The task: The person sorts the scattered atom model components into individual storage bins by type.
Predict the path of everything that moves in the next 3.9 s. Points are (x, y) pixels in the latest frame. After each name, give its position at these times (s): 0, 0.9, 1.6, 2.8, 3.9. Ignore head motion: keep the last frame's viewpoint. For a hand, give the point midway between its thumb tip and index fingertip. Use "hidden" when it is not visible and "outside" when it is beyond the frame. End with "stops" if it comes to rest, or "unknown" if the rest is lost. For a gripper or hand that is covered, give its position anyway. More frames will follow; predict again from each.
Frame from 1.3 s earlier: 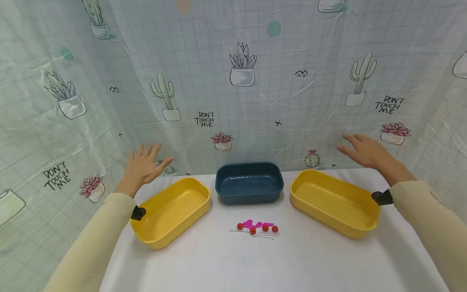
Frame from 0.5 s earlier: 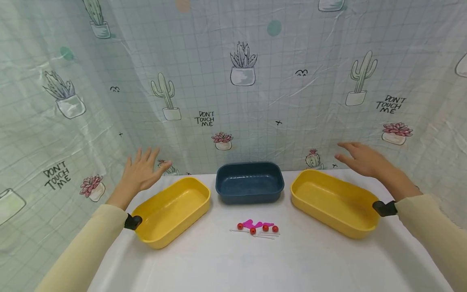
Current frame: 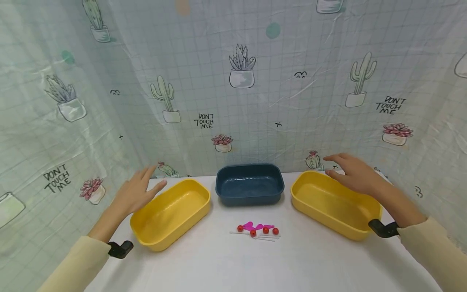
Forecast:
left hand: (159, 174) (142, 202) (146, 201) stops
right hand: (324, 167) (283, 215) (272, 234) stops

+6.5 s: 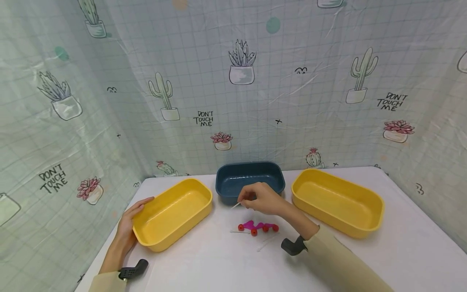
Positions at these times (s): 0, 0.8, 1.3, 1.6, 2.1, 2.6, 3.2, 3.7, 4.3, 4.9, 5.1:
white cotton swab: (238, 204) (217, 199) (207, 197) (199, 196) (188, 196) (176, 199) (169, 205) (172, 211) (175, 216) stops
right hand: (239, 205) (222, 197) (212, 194) (205, 193) (193, 194) (181, 196) (174, 201) (178, 206) (179, 210) stops

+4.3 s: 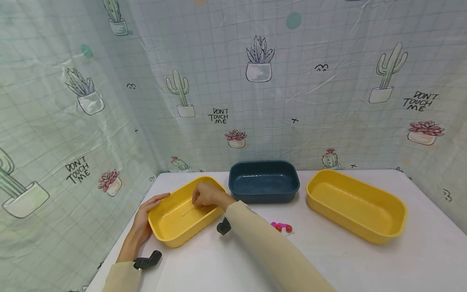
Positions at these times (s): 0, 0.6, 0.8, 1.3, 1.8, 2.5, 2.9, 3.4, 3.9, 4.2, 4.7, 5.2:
right hand: (192, 205) (193, 207) (193, 206) (192, 203) (188, 196) (207, 193) (233, 199) (266, 213) (284, 229) (288, 231) (287, 234) (287, 237)

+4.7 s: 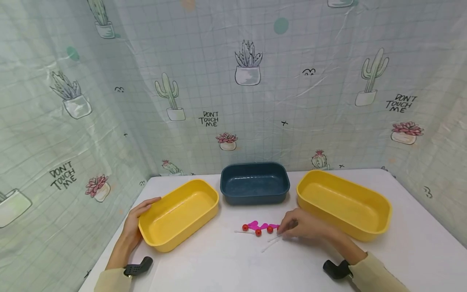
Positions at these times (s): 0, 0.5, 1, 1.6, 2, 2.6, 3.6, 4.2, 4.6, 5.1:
white cotton swab: (274, 238) (274, 239) (275, 239) (274, 235) (274, 225) (270, 215) (227, 199) (201, 195) (188, 198) (182, 205)
right hand: (278, 235) (278, 237) (278, 236) (278, 231) (278, 227) (273, 216) (229, 200) (201, 196) (189, 198) (181, 205)

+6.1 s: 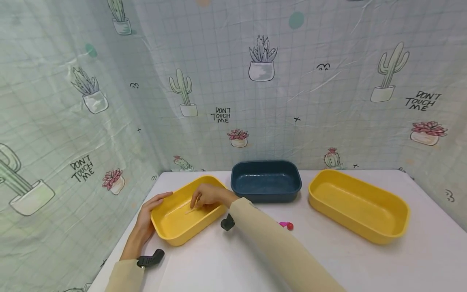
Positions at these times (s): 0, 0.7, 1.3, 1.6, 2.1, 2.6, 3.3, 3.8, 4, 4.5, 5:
right hand: (192, 208) (192, 207) (196, 197) (201, 195) (212, 194) (228, 199) (256, 217) (274, 231) (277, 234) (279, 238) (281, 241)

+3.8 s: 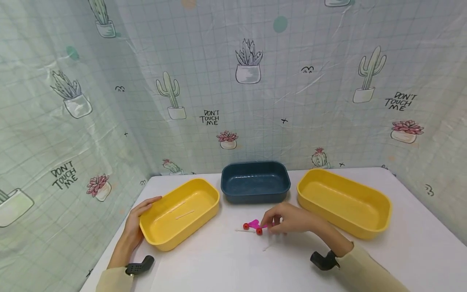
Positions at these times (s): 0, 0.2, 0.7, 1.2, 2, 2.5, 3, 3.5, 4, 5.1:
white cotton swab: (271, 245) (271, 245) (270, 244) (270, 244) (271, 246) (269, 245) (266, 237) (263, 226) (255, 215) (221, 198)
right hand: (264, 231) (267, 234) (269, 238) (271, 241) (273, 243) (272, 239) (270, 233) (267, 226) (255, 216) (225, 197)

